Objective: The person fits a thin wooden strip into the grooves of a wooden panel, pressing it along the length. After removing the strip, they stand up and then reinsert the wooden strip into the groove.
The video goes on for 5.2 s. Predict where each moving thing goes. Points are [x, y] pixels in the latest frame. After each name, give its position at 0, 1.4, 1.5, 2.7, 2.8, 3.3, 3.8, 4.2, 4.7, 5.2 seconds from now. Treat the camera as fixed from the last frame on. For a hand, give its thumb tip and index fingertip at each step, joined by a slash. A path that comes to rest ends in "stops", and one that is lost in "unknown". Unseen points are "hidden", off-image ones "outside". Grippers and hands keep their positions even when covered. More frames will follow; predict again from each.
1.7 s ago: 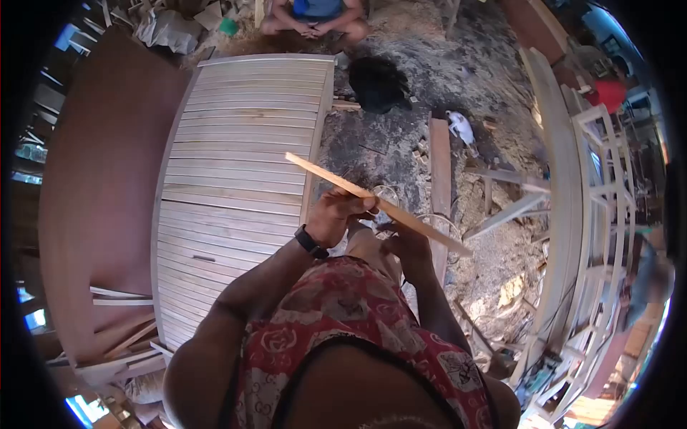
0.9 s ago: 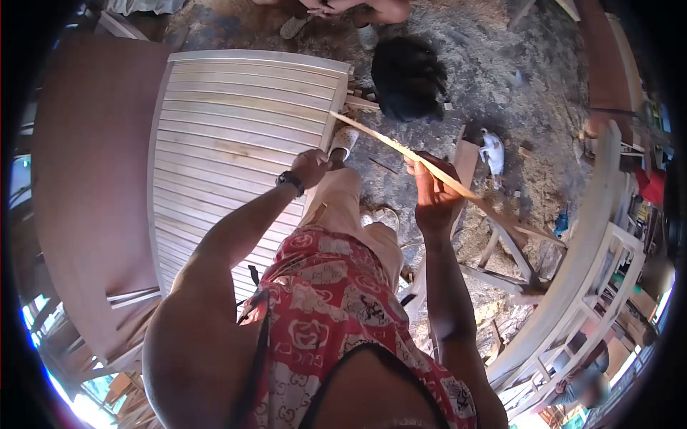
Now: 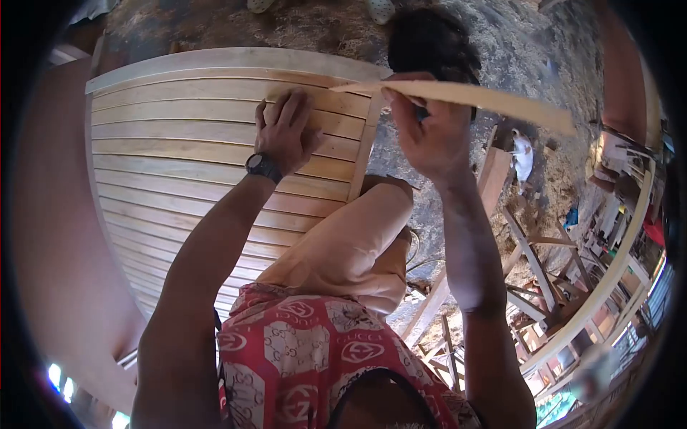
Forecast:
thin wooden strip: [451, 92] [389, 61] [390, 59] [400, 67] [401, 65] [403, 66] [411, 65] [408, 72] [454, 55] [451, 83]
left hand: [317, 131]/[312, 99] [320, 129]/[311, 100] [320, 130]/[311, 102] [313, 107]/[307, 88] [313, 103]/[303, 83] [313, 105]/[303, 87] [317, 110]/[316, 102] [316, 115]/[314, 99] stops
right hand: [389, 92]/[393, 85] [335, 84]/[338, 79] [337, 82]/[340, 76] [352, 86]/[355, 79] [351, 85]/[355, 79] [343, 90]/[347, 78] [342, 89]/[343, 82] [342, 89]/[343, 84] [389, 75]/[394, 67] [379, 95]/[384, 86]

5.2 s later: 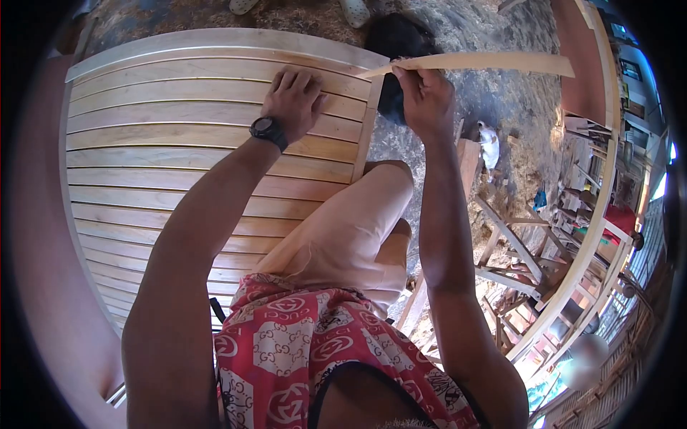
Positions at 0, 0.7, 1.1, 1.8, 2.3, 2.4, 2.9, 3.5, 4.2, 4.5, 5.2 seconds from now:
thin wooden strip: [459, 60] [444, 54] [483, 42] [434, 77] [429, 76] [427, 76] [440, 67] [430, 121] [428, 111] [457, 112] [418, 192]
left hand: [324, 96]/[319, 83] [323, 96]/[319, 83] [325, 99]/[320, 83] [327, 108]/[321, 83] [328, 108]/[321, 83] [330, 110]/[322, 85] [328, 119]/[329, 106] [333, 133]/[330, 104] [333, 132]/[330, 110] [328, 143]/[327, 122] [326, 163]/[323, 130]
right hand: [397, 69]/[399, 63] [386, 68]/[386, 63] [410, 61]/[411, 54] [371, 92]/[373, 88] [369, 93]/[369, 86] [369, 93]/[369, 88] [378, 90]/[377, 84] [366, 119]/[366, 112] [366, 118]/[367, 111] [379, 116]/[380, 107] [378, 159]/[376, 147]

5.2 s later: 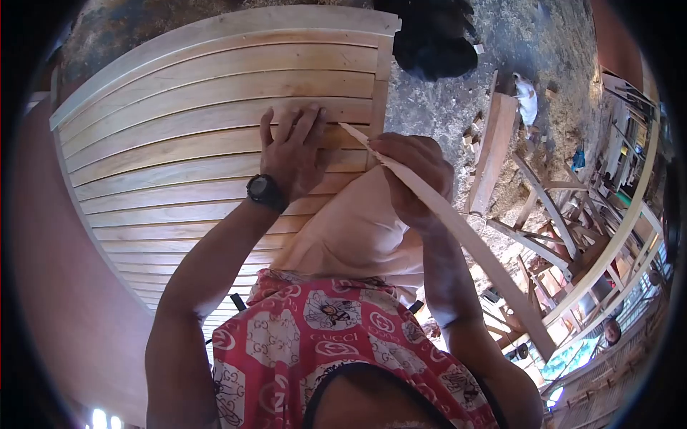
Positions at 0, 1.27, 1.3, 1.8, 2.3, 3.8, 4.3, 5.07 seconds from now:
thin wooden strip: [435, 201] [431, 199] [433, 199] [448, 211] [436, 209] [433, 226] [420, 230] [434, 235]
left hand: [331, 150]/[322, 113] [329, 146]/[328, 130] [329, 146]/[328, 130] [333, 161]/[326, 131] [330, 165]/[328, 129] [334, 187]/[333, 160] [334, 184]/[336, 174] [321, 186]/[328, 170]
right hand: [385, 156]/[380, 144] [374, 153]/[366, 141] [375, 152]/[366, 141] [370, 174]/[364, 165] [359, 173]/[356, 167] [366, 199]/[365, 190] [356, 198]/[356, 190] [361, 209]/[361, 202]

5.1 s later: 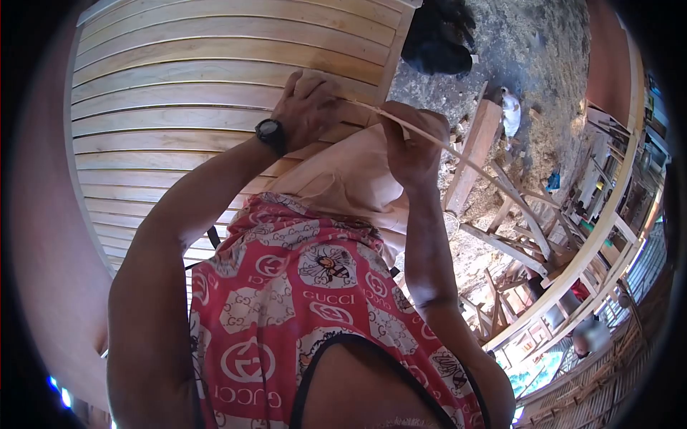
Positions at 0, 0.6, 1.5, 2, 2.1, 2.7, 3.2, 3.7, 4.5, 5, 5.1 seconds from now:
thin wooden strip: [447, 147] [424, 172] [427, 185] [453, 176] [460, 161] [451, 195] [428, 158] [402, 151] [408, 140] stops
left hand: [329, 121]/[339, 106] [338, 136]/[339, 102] [330, 147]/[335, 130] [320, 156]/[331, 127] [319, 157]/[330, 130] [314, 150]/[330, 128] [319, 154]/[330, 129] [323, 156]/[331, 132] [325, 156]/[330, 130] [328, 151]/[331, 128] [330, 150]/[334, 128]
right hand: [381, 117]/[384, 109] [370, 142]/[372, 133] [374, 147]/[377, 138] [389, 150]/[392, 141] [396, 136]/[397, 128] [400, 171]/[401, 165] [377, 174]/[376, 166] [354, 167]/[358, 159] [357, 162]/[361, 150] [358, 159]/[361, 147] [361, 158]/[362, 148]

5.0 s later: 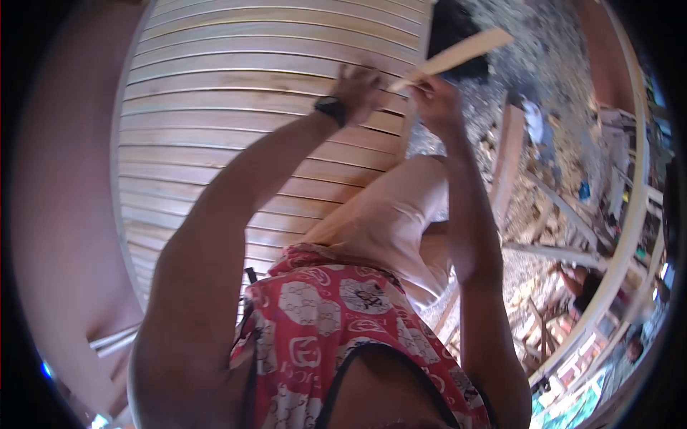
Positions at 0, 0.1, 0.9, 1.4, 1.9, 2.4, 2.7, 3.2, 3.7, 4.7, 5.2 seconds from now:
thin wooden strip: [449, 58] [452, 62] [462, 76] [452, 85] [453, 86] [455, 84] [474, 74] [448, 106] [447, 117] [468, 124] [442, 155]
left hand: [378, 104]/[381, 82] [380, 105]/[383, 82] [376, 128]/[373, 104] [375, 126]/[376, 103] [379, 125]/[379, 104] [377, 126]/[371, 117] [377, 124]/[372, 114] [372, 147]/[375, 114] [373, 144]/[375, 116] [370, 167]/[367, 137] [369, 168]/[372, 139]
right hand: [409, 87]/[411, 77] [412, 88]/[411, 78] [419, 98]/[419, 93] [413, 106]/[413, 100] [411, 108]/[410, 98] [416, 102]/[416, 94] [432, 92]/[432, 85] [409, 127]/[409, 121] [408, 131]/[408, 124] [421, 140]/[420, 134] [406, 153]/[404, 148]

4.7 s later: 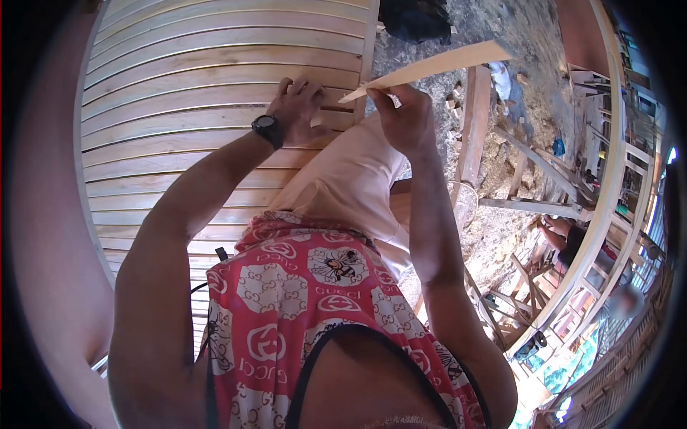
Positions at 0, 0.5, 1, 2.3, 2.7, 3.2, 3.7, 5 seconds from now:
thin wooden strip: [423, 68] [399, 104] [398, 106] [393, 131] [392, 136] [394, 133] [395, 132] [396, 170]
left hand: [327, 128]/[322, 98] [326, 129]/[327, 100] [328, 123]/[324, 99] [325, 144]/[323, 119] [325, 142]/[326, 126] [324, 143]/[322, 127] [325, 142]/[324, 129] [325, 164]/[323, 128]
right hand: [373, 89]/[373, 83] [360, 106]/[358, 101] [358, 110]/[357, 99] [353, 131]/[354, 124] [353, 135]/[353, 122] [357, 131]/[354, 123] [357, 130]/[356, 124] [357, 159]/[356, 148]

